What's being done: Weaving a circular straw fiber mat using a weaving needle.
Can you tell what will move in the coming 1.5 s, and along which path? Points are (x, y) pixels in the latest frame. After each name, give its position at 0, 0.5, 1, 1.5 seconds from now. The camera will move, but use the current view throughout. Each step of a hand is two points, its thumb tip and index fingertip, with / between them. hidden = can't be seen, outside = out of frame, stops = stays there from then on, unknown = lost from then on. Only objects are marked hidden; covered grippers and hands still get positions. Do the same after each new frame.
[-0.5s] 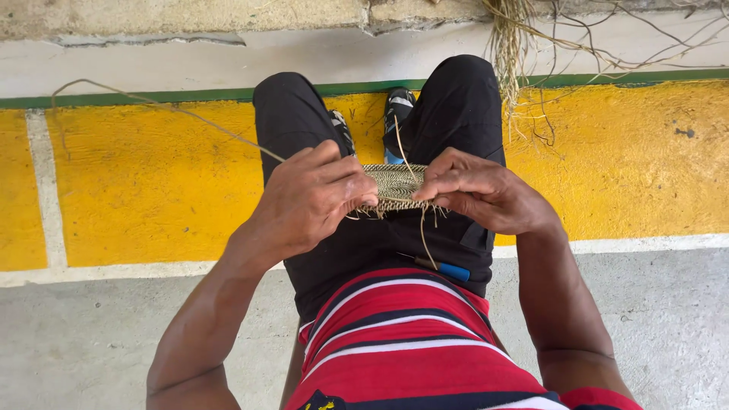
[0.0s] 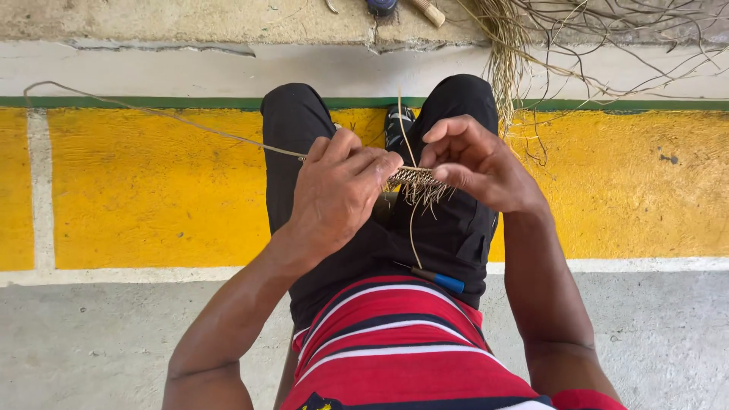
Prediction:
short straw weaving strand: (408, 146) (437, 164) (448, 139) (446, 141)
left hand: (392, 176)/(399, 161) (386, 168)/(408, 147) (395, 154)/(424, 128) (396, 154)/(425, 127)
right hand: (435, 170)/(428, 142) (463, 180)/(450, 181) (438, 154)/(447, 151) (428, 158)/(440, 154)

